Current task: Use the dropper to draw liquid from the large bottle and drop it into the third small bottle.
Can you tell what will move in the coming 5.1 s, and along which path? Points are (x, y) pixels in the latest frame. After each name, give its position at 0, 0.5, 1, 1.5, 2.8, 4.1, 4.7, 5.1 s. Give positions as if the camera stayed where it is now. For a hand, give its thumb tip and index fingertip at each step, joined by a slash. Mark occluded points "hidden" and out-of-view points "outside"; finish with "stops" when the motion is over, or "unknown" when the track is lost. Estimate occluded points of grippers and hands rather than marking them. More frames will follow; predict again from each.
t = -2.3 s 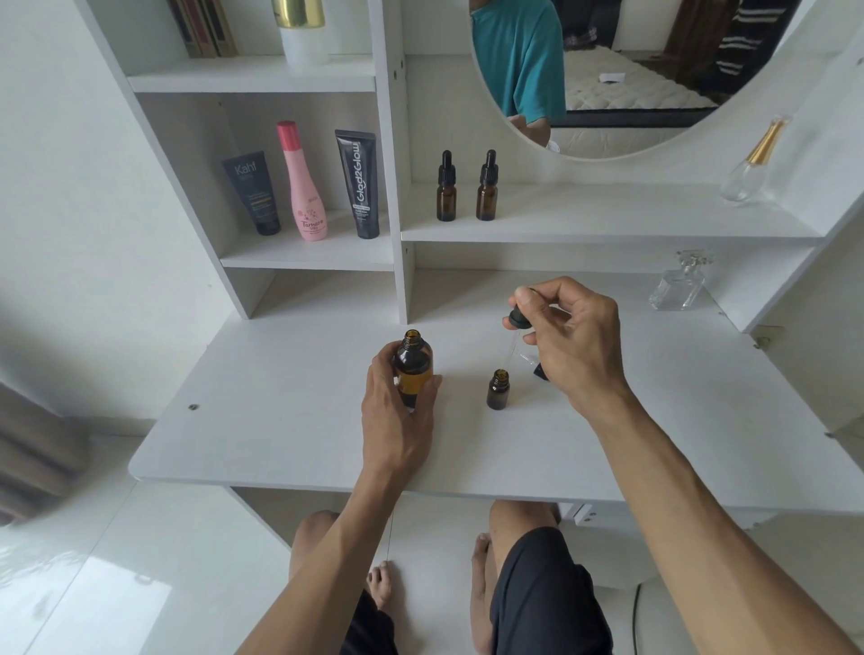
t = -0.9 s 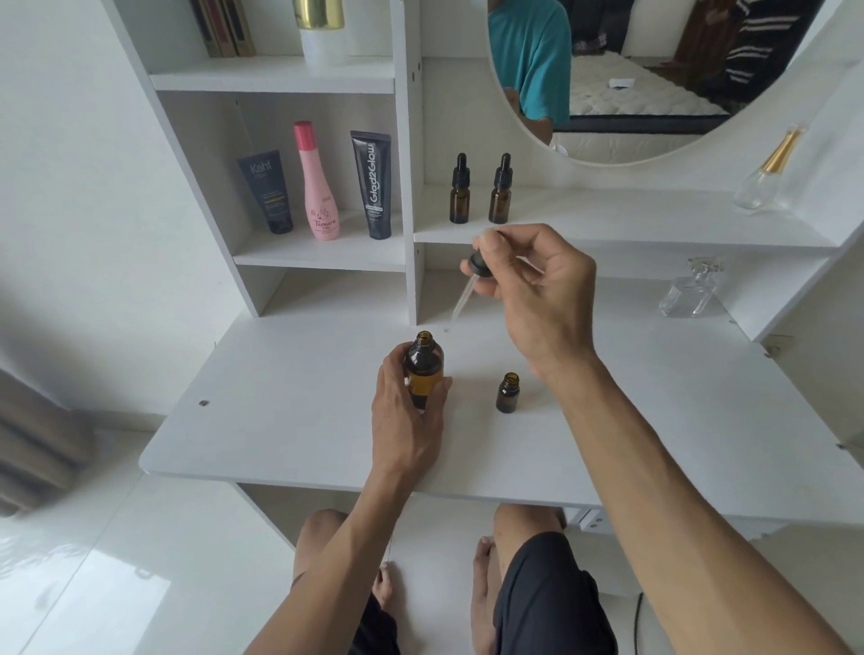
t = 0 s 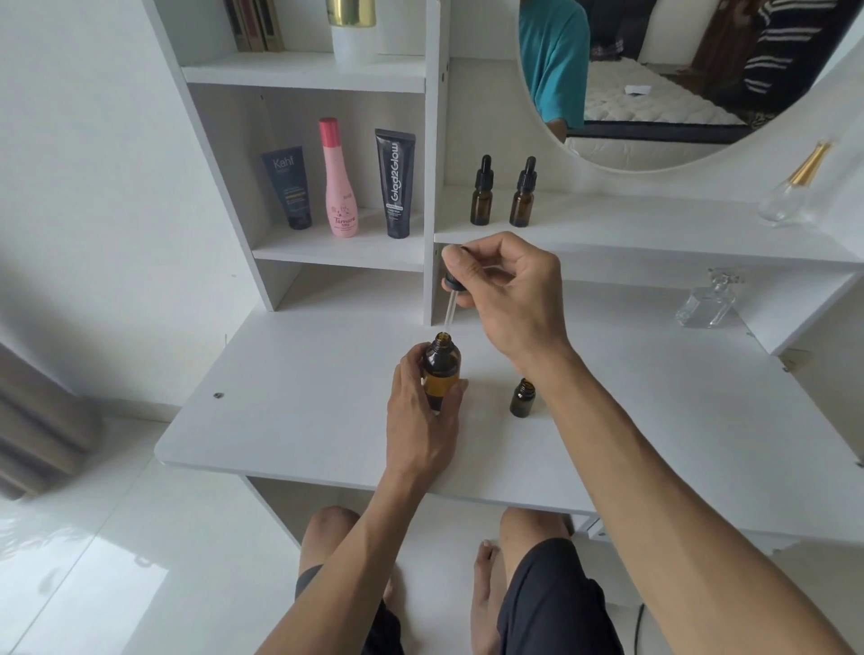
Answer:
large black dropper cap with glass pipette: (455, 280) (450, 300) (445, 315) (446, 314) (492, 255) (564, 320) (557, 322) (555, 323)
right hand: (450, 253)/(458, 261) (446, 273)/(453, 289) (438, 290)/(445, 307) (438, 292)/(445, 305) (496, 227)/(496, 233) (566, 293)/(566, 307) (560, 294)/(559, 311) (555, 296)/(557, 313)

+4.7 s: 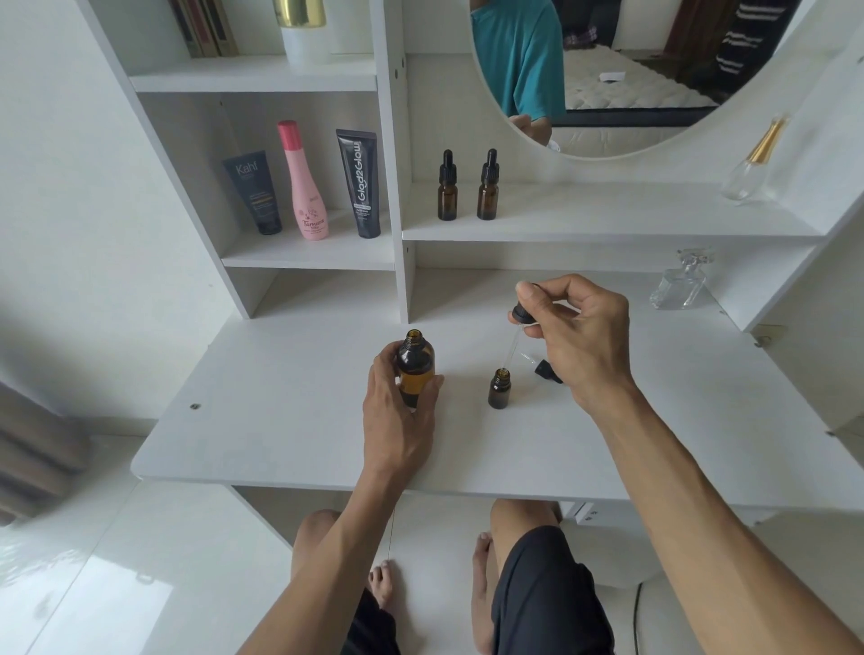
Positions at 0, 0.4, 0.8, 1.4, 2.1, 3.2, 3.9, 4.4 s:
large black dropper cap with glass pipette: (524, 312) (522, 313) (522, 311) (525, 308) (522, 292) (422, 278) (414, 333) (414, 332)
right hand: (524, 284)/(525, 301) (520, 286)/(524, 303) (519, 283)/(524, 304) (523, 277)/(528, 300) (524, 262)/(526, 279) (416, 254)/(423, 259) (400, 319)/(411, 322) (400, 321)/(411, 323)

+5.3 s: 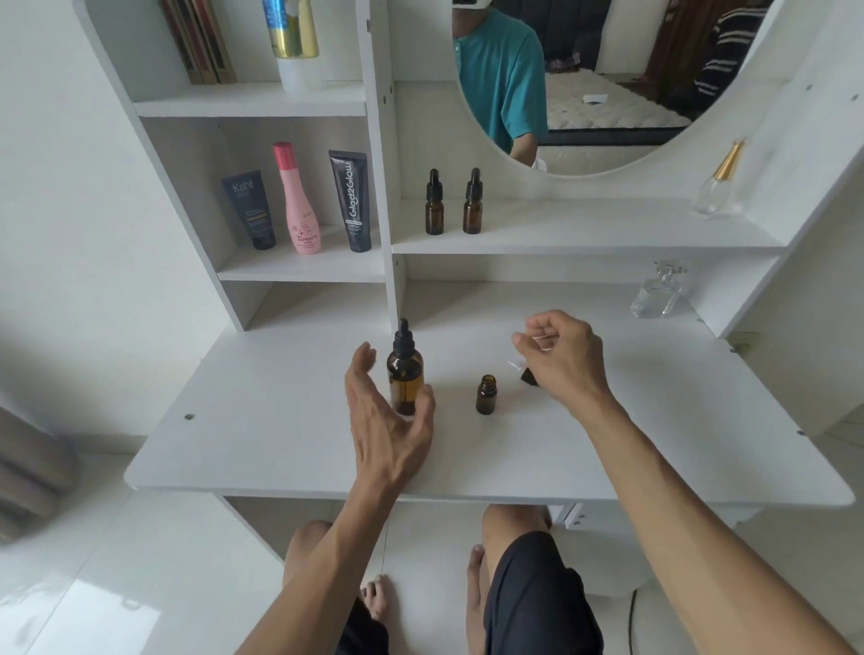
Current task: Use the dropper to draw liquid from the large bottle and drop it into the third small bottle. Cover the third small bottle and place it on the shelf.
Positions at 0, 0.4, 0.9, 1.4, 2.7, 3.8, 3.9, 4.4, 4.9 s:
small amber glass bottle: (486, 396) (486, 396) (487, 394) (487, 393) (486, 396) (487, 397) (485, 396) (486, 397) (504, 385)
small black dropper cap with glass pipette: (529, 377) (536, 376) (530, 354) (519, 355) (494, 374) (493, 376) (493, 376) (493, 375) (513, 356)
left hand: (423, 386)/(367, 347) (501, 399)/(469, 354) (498, 399)/(481, 388) (499, 401)/(482, 393) (497, 396)/(482, 395) (494, 398)/(481, 399) (494, 397)/(481, 398) (496, 398)/(480, 399) (502, 402)/(482, 382)
right hand: (518, 336)/(528, 326) (516, 383)/(531, 363) (522, 362)/(519, 352) (509, 362)/(495, 353) (485, 387)/(487, 356) (485, 389)/(487, 359) (486, 389)/(486, 360) (480, 387)/(493, 365) (497, 367)/(506, 356)

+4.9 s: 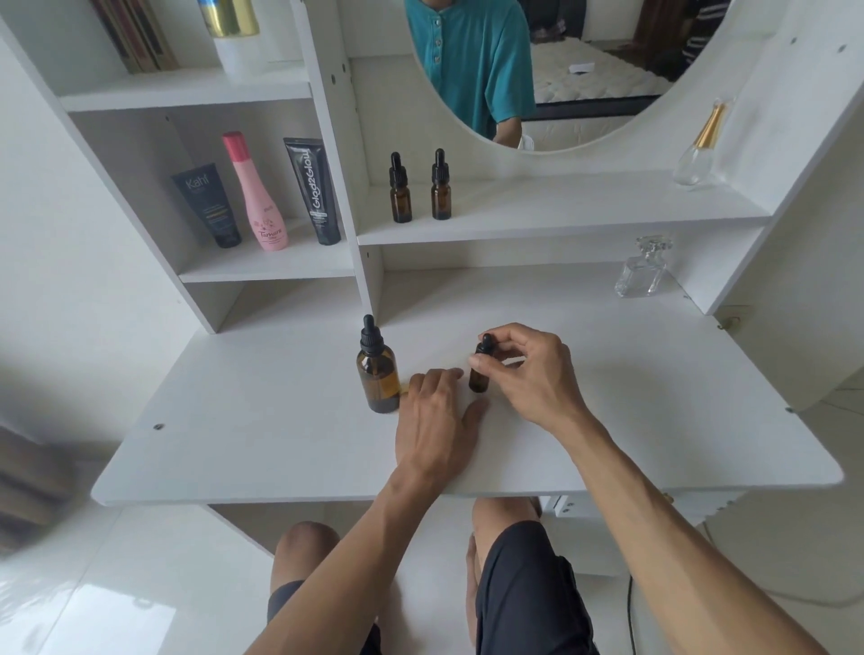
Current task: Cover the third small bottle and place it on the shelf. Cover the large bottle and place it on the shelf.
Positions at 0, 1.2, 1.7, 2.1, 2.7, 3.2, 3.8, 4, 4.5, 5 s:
small amber glass bottle: (479, 377) (485, 198) stops
small black dropper cap with glass pipette: (486, 347) (491, 162) (487, 162) stops
left hand: (480, 394)/(460, 374) (492, 384)/(468, 344) (493, 384)/(469, 344) (493, 384)/(469, 345) (425, 410)/(414, 419) (405, 392)/(372, 360) (394, 385)/(377, 360) (395, 383)/(377, 358) stops
right hand: (472, 359)/(480, 347) (480, 168)/(485, 165) (475, 176)/(484, 165) (485, 192)/(519, 159) (428, 329)/(430, 311) (356, 345)/(362, 302) (349, 350)/(360, 333) (349, 350)/(362, 328) (366, 340)/(354, 321) (349, 347)/(357, 321)

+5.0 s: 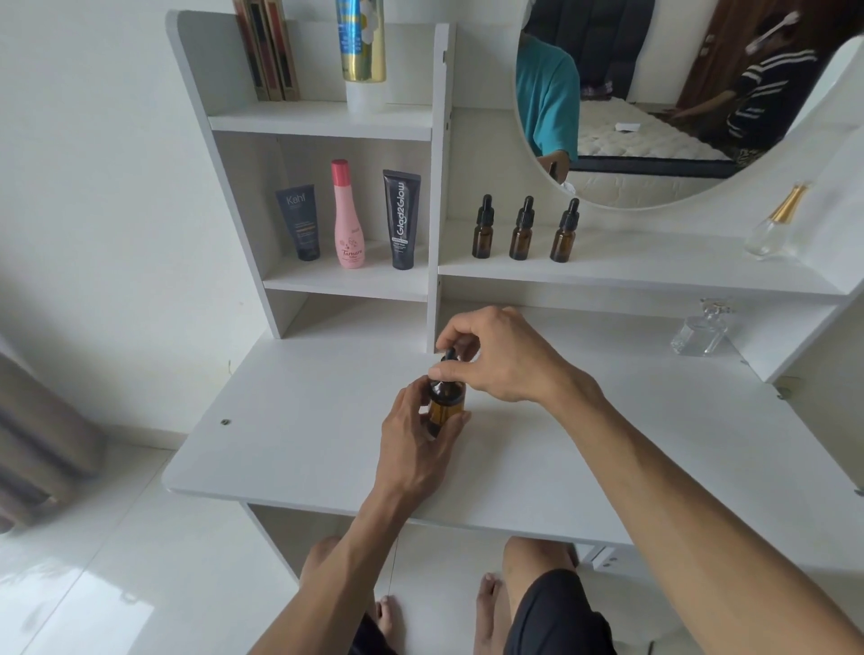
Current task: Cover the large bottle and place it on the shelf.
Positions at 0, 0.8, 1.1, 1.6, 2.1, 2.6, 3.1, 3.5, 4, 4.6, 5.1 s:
large amber glass bottle: (445, 404) (444, 405) (445, 405) (445, 406) (445, 407) (445, 406) (445, 407) (445, 407) (446, 405) (452, 396) (471, 347)
large black dropper cap with glass pipette: (450, 363) (449, 365) (448, 365) (448, 366) (448, 367) (448, 367) (448, 367) (448, 367) (447, 370) (450, 361) (469, 315)
left hand: (461, 410)/(442, 379) (461, 410)/(442, 379) (462, 412)/(443, 380) (462, 411)/(443, 380) (462, 413)/(445, 380) (463, 413)/(445, 380) (462, 414)/(446, 386) (463, 415)/(449, 389) (463, 416)/(444, 382) (469, 404)/(450, 373) (488, 350)/(467, 328)
right hand: (431, 371)/(438, 347) (438, 374)/(439, 347) (442, 376)/(439, 349) (441, 378)/(437, 348) (438, 380)/(436, 350) (444, 378)/(437, 350) (434, 373)/(439, 348) (432, 370)/(442, 347) (523, 381)/(526, 365) (520, 405)/(538, 375) (521, 405)/(537, 374)

